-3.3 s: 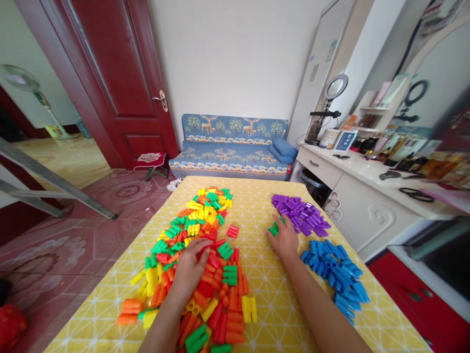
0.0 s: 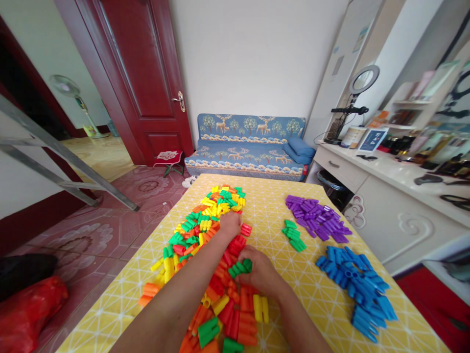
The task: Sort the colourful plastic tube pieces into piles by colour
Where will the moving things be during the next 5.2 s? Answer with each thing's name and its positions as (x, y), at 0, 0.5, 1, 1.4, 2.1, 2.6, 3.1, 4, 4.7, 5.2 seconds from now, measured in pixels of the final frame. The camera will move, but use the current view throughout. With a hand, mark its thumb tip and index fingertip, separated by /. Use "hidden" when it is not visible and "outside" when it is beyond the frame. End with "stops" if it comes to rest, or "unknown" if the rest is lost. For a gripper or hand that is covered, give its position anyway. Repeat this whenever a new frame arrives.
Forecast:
green three-tube piece: (247, 265) (253, 260) (261, 258) (255, 258) (288, 208) (284, 218) (285, 221) stops
green three-tube piece: (236, 270) (255, 266) (264, 266) (256, 265) hidden hidden hidden hidden hidden hidden
green tube piece: hidden (250, 242) (259, 249) (255, 244) hidden hidden hidden hidden hidden hidden
left hand: (238, 225)/(240, 225) (252, 238)/(250, 232) (253, 255)/(265, 236) (247, 260)/(253, 228) (203, 237)/(200, 225) (202, 236)/(202, 226) (201, 237)/(204, 232) unknown
right hand: (238, 280)/(240, 269) (251, 242)/(248, 246) (261, 236)/(257, 241) (250, 240)/(248, 241) (282, 210)/(287, 205) (279, 221)/(277, 216) (281, 224)/(279, 217) (257, 245)/(253, 241) (253, 246)/(247, 247) (253, 246)/(247, 247)

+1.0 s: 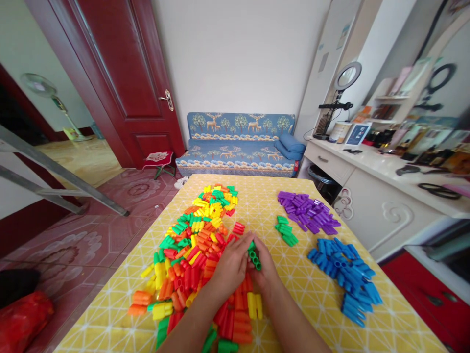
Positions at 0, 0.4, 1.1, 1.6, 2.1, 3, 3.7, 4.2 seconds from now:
green three-tube piece: (253, 256) (247, 256) (280, 204) (277, 214) (278, 217) stops
left hand: (246, 253)/(257, 234) (240, 259)/(246, 226) (194, 238)/(191, 226) (194, 238)/(193, 228) (192, 239)/(196, 233) unknown
right hand: (253, 233)/(250, 239) (242, 238)/(241, 240) (275, 207)/(279, 201) (272, 217)/(270, 212) (273, 220)/(271, 213) (250, 242)/(246, 239) (246, 244)/(240, 245) (245, 244)/(240, 245)

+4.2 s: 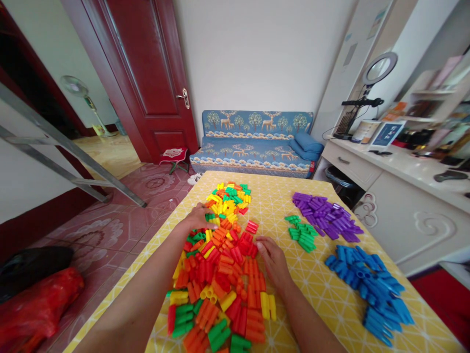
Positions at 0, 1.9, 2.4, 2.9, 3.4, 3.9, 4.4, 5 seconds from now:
small bunch of green tube pieces: (209, 217) (223, 253) (239, 257) (254, 253) (253, 251) (252, 259) (281, 255) (309, 267)
green tube piece: hidden (192, 230) (192, 230) (195, 229) (201, 235) (245, 247) (281, 250) hidden
left hand: (217, 227)/(214, 215) (213, 243)/(214, 245) (235, 251)/(236, 240) (205, 235)/(200, 217) (204, 239)/(208, 227) (251, 255)/(251, 236) (266, 283)/(269, 245) (274, 340)/(288, 312)
right hand: (260, 243)/(253, 244) (233, 266)/(233, 253) (240, 254)/(233, 244) (253, 243)/(249, 246) (253, 243)/(248, 245) (257, 242)/(244, 240) (273, 244)/(268, 238) (295, 272)/(300, 251)

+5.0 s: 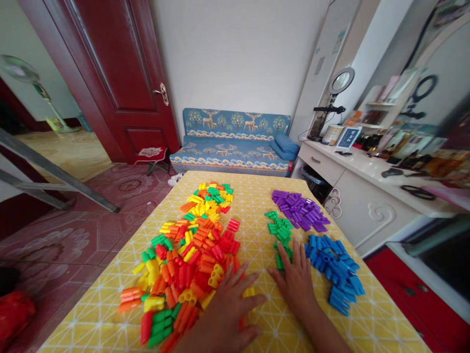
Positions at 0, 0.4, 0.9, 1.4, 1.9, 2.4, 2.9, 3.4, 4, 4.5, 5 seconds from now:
small bunch of green tube pieces: (283, 257) (277, 241) (274, 238) (280, 244) stops
green three-tube piece: hidden hidden hidden hidden hidden (159, 242) (159, 242) (172, 241) (201, 246) stops
green tube piece: hidden hidden hidden hidden hidden (147, 255) hidden hidden hidden hidden (230, 259)
green three-tube piece: hidden hidden hidden hidden hidden hidden hidden hidden hidden (155, 272) (160, 261)
left hand: (252, 329)/(265, 301) (251, 313)/(252, 316) (250, 314)/(253, 315) (249, 315)/(252, 314) (249, 318)/(252, 313) (254, 332)/(261, 310) (168, 244)/(156, 234) (175, 244)/(172, 236) (196, 246)/(203, 241) (219, 261)/(230, 260) (154, 270)/(160, 255)
right hand: (273, 264)/(277, 243) (270, 246)/(273, 231) (267, 244)/(274, 227) (284, 229)/(290, 219) (256, 216)/(257, 206) (246, 228)/(242, 226) (233, 252)/(228, 252) (233, 252)/(227, 255) (230, 256)/(227, 253) (226, 262)/(222, 260) (227, 259)/(225, 254)

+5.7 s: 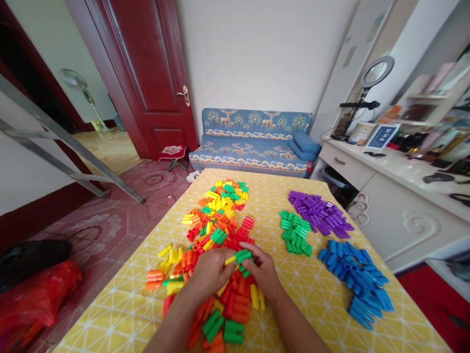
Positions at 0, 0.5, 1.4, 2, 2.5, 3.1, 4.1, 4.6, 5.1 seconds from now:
green three-tube piece: (219, 236) (219, 236) (219, 236) (218, 237) (233, 244) (242, 239) (241, 239) (241, 239) (244, 236)
green tube piece: (245, 270) (312, 249) (299, 261) stops
green three-tube piece: (243, 256) (310, 244) (304, 251) hidden hidden hidden hidden hidden hidden
yellow tube piece: (230, 261) (212, 247) (204, 240) hidden hidden (205, 245) stops
green tube piece: hidden hidden hidden hidden hidden (210, 225) (210, 223) (209, 224) (231, 232)
left hand: (234, 263)/(238, 266) (214, 248)/(216, 242) (203, 242)/(206, 232) (218, 243)/(219, 234) (231, 246)/(235, 245) (205, 227)/(203, 233) (207, 229)/(214, 220) (209, 231)/(214, 221) (233, 240)/(234, 224)
right hand: (243, 260)/(240, 248) (304, 239)/(304, 240) (303, 250)/(310, 255) (279, 253)/(278, 253) (231, 250)/(232, 241) (243, 242)/(244, 240) (243, 242)/(243, 239) (243, 241)/(244, 239) (246, 239)/(248, 228)

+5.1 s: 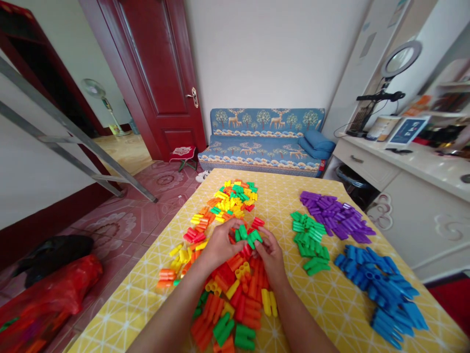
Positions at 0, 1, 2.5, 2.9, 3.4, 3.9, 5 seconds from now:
green three-tube piece: (254, 238) (257, 238) (315, 241) (311, 243) stops
green tube piece: (241, 233) (249, 237) (311, 236) (307, 237) stops
left hand: (243, 242)/(243, 225) (257, 244)/(252, 226) (232, 249)/(239, 223) (242, 245)/(242, 224) (232, 251)/(243, 231) (234, 248)/(245, 249) (216, 210)/(220, 208)
right hand: (256, 241)/(258, 230) (256, 243)/(257, 229) (304, 236)/(317, 230) (301, 239)/(313, 232) (300, 239)/(311, 232) (300, 239)/(311, 232) (303, 238)/(310, 232)

